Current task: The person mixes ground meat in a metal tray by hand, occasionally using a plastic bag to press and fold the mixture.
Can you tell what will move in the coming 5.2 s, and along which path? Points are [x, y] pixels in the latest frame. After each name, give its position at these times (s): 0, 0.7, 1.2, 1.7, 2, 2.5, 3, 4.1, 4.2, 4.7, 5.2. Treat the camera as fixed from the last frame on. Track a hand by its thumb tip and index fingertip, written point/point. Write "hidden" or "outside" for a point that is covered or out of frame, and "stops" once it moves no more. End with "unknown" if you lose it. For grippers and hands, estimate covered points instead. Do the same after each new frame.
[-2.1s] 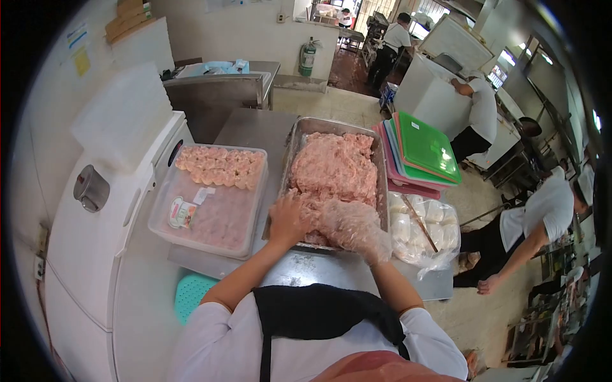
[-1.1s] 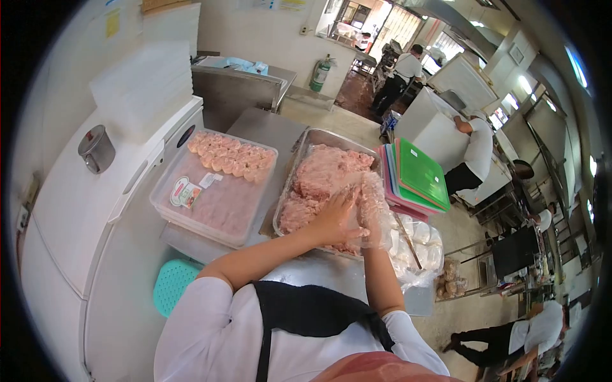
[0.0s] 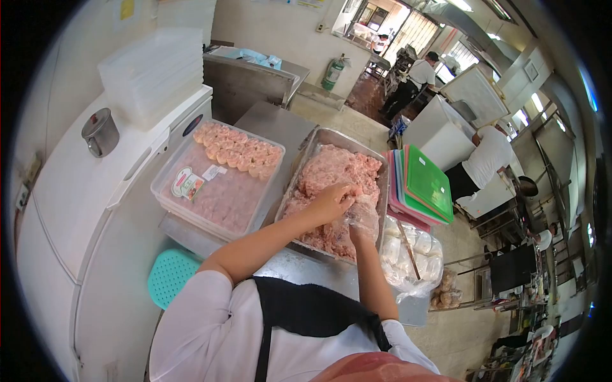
clear plastic bag: [358, 218] [365, 209] [363, 205] [374, 201] [379, 206] [380, 188] [362, 186] [354, 205] [349, 209] [364, 200] [355, 194]
left hand: [352, 203]/[357, 193] [362, 236]/[372, 235] [357, 243]/[368, 244] [351, 240]/[364, 235] [325, 224]/[333, 207] [315, 230]/[321, 208] [312, 231]/[318, 211] [313, 230]/[316, 211] [314, 228]/[317, 210] [311, 225]/[314, 210] [309, 229]/[314, 211]
right hand: [349, 201]/[349, 192] [357, 211]/[350, 205] [372, 183]/[357, 176] [404, 174]/[376, 163] [408, 178]/[383, 167] [366, 175]/[366, 159] [346, 179]/[337, 163] [336, 192]/[336, 186] [331, 199]/[331, 193] [342, 188]/[340, 174] [335, 184]/[334, 173]

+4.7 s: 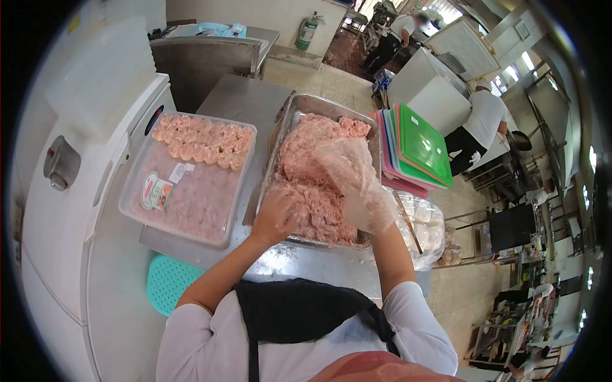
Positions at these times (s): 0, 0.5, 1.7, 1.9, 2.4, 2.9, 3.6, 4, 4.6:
clear plastic bag: [356, 181] [344, 168] [340, 185] [337, 201] [379, 207] [359, 189] [357, 200] [382, 223] [382, 220]
left hand: [298, 215]/[298, 198] [295, 219]/[298, 198] [294, 215]/[295, 196] [294, 214]/[294, 194] [289, 214]/[289, 188] [289, 210]/[292, 192] stops
right hand: [328, 170]/[324, 152] [320, 159]/[318, 147] [316, 178]/[316, 163] [318, 193]/[319, 177] [382, 183]/[372, 165] [356, 161]/[345, 152] [337, 189]/[335, 174] [354, 222]/[348, 207] [367, 203]/[363, 189]

